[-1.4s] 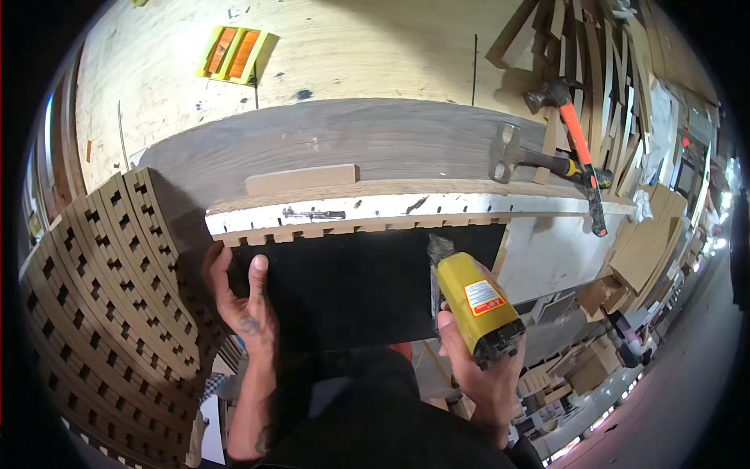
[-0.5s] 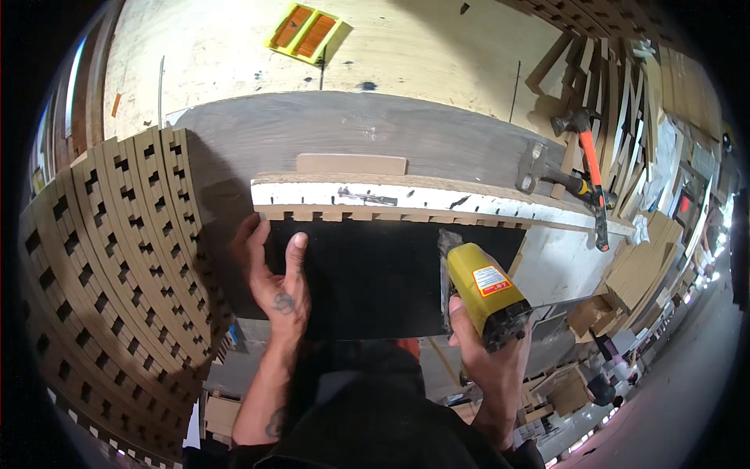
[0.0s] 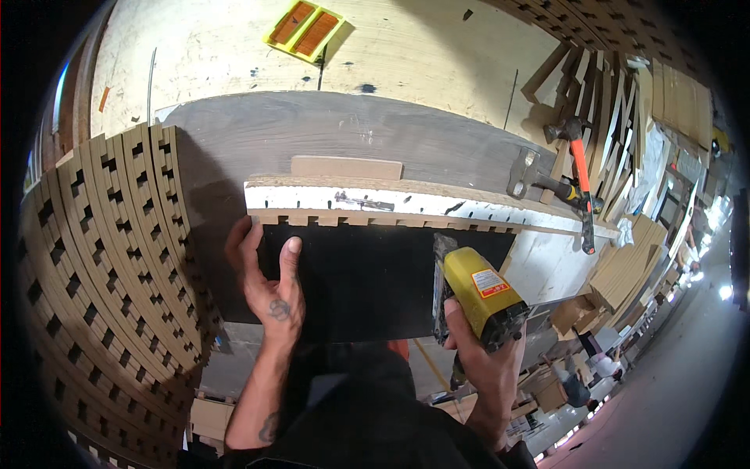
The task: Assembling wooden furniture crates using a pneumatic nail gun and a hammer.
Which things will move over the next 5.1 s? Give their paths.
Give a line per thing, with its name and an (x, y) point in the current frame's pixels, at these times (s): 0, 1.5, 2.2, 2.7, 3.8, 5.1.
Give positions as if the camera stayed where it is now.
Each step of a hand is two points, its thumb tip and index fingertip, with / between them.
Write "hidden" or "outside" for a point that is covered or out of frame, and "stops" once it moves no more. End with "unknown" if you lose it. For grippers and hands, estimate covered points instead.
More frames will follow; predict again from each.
yellow pneumatic nail gun: (478, 293) (437, 295) (412, 288) (419, 285) (383, 278) (320, 255)
left hand: (294, 242)/(263, 224) (298, 243)/(267, 225) (299, 251)/(272, 224) (299, 250)/(274, 224) (298, 249)/(274, 222) (308, 244)/(278, 216)
right hand: (450, 312)/(464, 289) (407, 319)/(435, 253) (385, 318)/(408, 259) (385, 316)/(410, 264) (362, 321)/(378, 257) (319, 296)/(316, 245)

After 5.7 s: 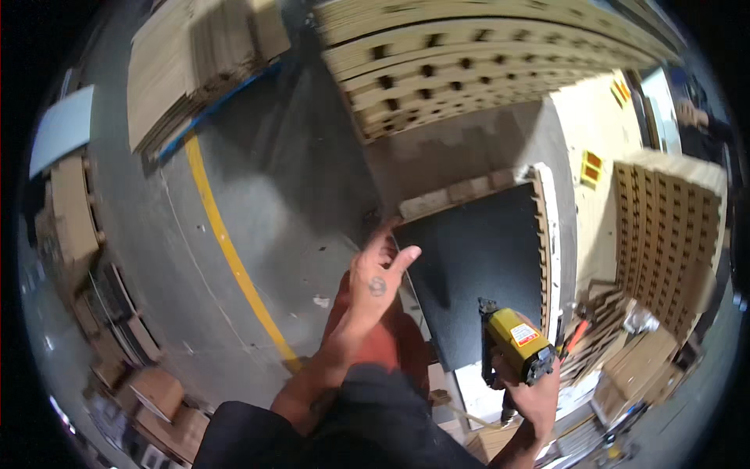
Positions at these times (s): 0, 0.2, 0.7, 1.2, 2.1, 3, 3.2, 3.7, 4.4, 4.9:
yellow pneumatic nail gun: (513, 341) (461, 300) (446, 267) (451, 288) (447, 282) (453, 301) (453, 306) (460, 315) (464, 332) (467, 346)
left hand: (416, 252)/(395, 223) (408, 255)/(391, 227) (405, 256)/(393, 227) (413, 273)/(399, 255) (417, 271)/(404, 250) (419, 288)/(413, 271) (422, 295)/(411, 277) (426, 302)/(417, 287) (431, 315)/(423, 298) (435, 328)/(422, 309)
right hand: (497, 361)/(512, 321) (442, 322)/(455, 290) (430, 293)/(436, 274) (430, 305)/(439, 283) (430, 305)/(441, 287) (434, 324)/(449, 309) (435, 330)/(450, 312) (446, 336)/(450, 316) (449, 349)/(456, 331) (447, 360)/(456, 338)

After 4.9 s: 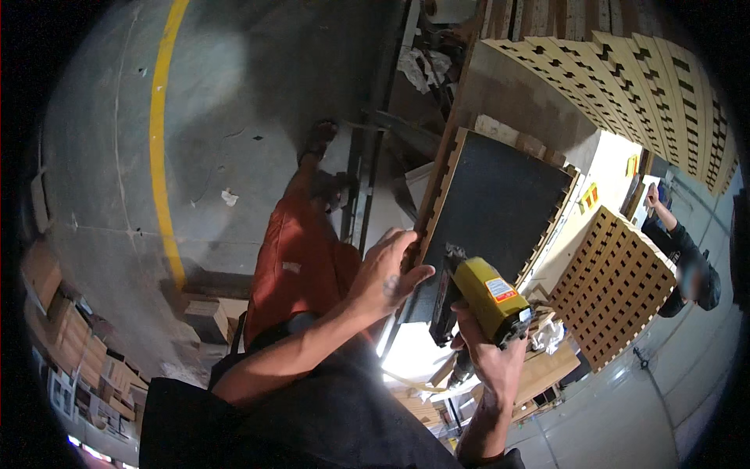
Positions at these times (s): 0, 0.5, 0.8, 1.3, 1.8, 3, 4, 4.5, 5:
yellow pneumatic nail gun: (486, 299) (470, 298) (469, 298) (460, 311) (462, 315) (451, 318) (466, 335) (454, 333) (449, 331)
left hand: (439, 266)/(418, 240) (427, 265)/(419, 244) (427, 270)/(414, 246) (421, 278)/(409, 257) (410, 279)/(401, 262) (415, 285)/(407, 266) (431, 271)/(409, 272) (417, 292)/(406, 275) (414, 300)/(406, 282)
right hand: (460, 308)/(469, 286) (450, 312)/(454, 296) (449, 316)/(460, 293) (440, 326)/(450, 303) (442, 330)/(456, 305) (432, 334)/(443, 314) (449, 352)/(462, 325) (436, 349)/(447, 326) (431, 347)/(439, 327)

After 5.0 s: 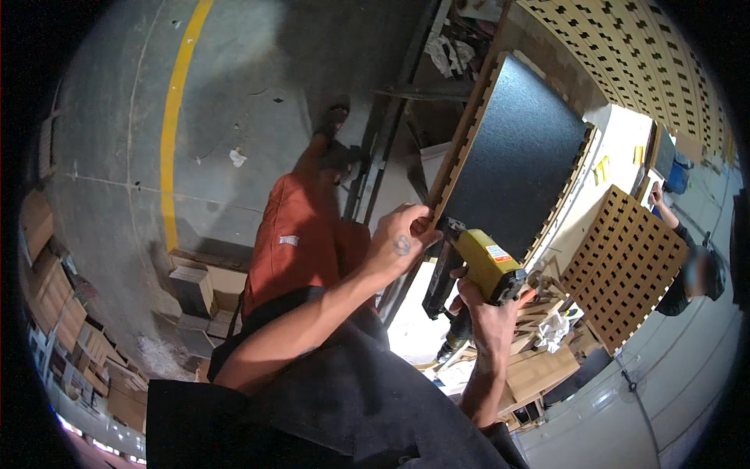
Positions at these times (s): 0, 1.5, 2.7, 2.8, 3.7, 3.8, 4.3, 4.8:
yellow pneumatic nail gun: (483, 265) (466, 300) (448, 297) (449, 307) (428, 346) stops
left hand: (441, 237)/(432, 219) (410, 253)/(417, 245) (398, 253)/(402, 228) (391, 248)/(393, 221) (558, 123)/(571, 103) (556, 121)/(564, 104) (556, 129)/(551, 111) (524, 76)/(524, 53)
right hand: (463, 281)/(471, 262) (446, 313)/(457, 291) (431, 315)/(452, 283) (429, 321)/(457, 290) (479, 261)/(477, 269) (483, 247)/(479, 257) (493, 237)/(485, 251) (446, 224)/(451, 257)

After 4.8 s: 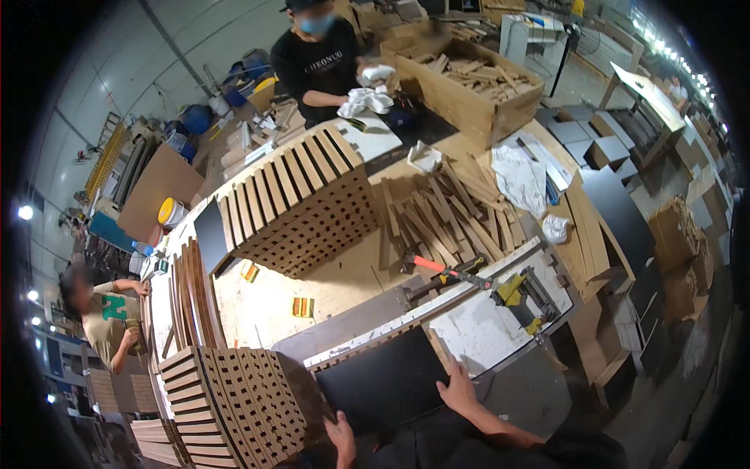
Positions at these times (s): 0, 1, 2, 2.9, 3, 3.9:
black-backed panel with wooden slats: (384, 381) (384, 381) (384, 381) (390, 380) (383, 384) (341, 359)
left hand: (338, 410)/(324, 410) (321, 383)/(316, 385) (328, 373)/(320, 373) (340, 420)/(347, 426) (327, 420)/(335, 423) (312, 388)/(317, 387)
right hand: (437, 383)/(451, 355) (427, 346)/(434, 335) (427, 338)/(441, 327) (464, 366)/(465, 379) (467, 366)/(468, 380) (373, 310)/(385, 270)

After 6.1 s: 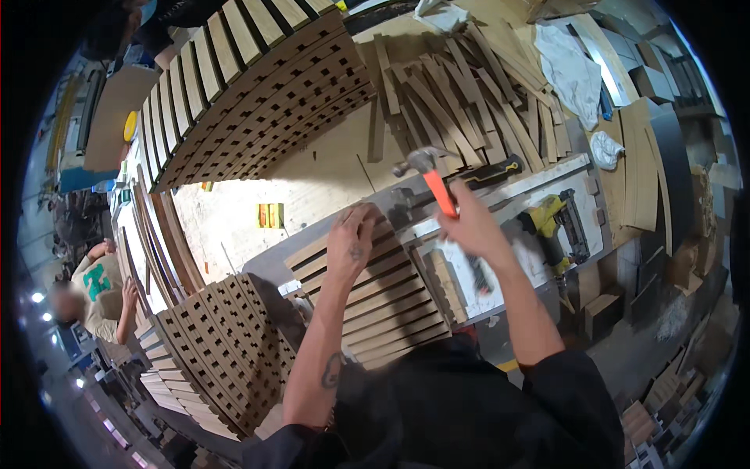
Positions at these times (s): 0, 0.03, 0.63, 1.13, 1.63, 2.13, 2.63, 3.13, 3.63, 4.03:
black-backed panel with wooden slats: (373, 295) (372, 295) (370, 288) (375, 291) (376, 284) (375, 286) (381, 282) (373, 291) stops
orange-handled claw hammer: (444, 202) (444, 210) (407, 224) (430, 229) (451, 227) (462, 220) (448, 218) (424, 216) (292, 249) (323, 223)
left hand: (374, 222)/(370, 209) (369, 224)/(365, 213) (300, 257)/(303, 257) (307, 258)/(298, 257) (314, 245)/(305, 252) (312, 247)/(308, 250) (312, 246)/(308, 250) (320, 256)/(299, 255) (320, 253)/(309, 258) (320, 253)/(306, 253)
right hand: (447, 199)/(451, 188) (440, 208)/(445, 202) (393, 228)/(397, 231) (414, 222)/(417, 234) (432, 215)/(432, 228) (441, 210)/(443, 218) (428, 207)/(434, 222) (392, 220)/(407, 224) (284, 268)/(289, 255) (309, 244)/(323, 235)

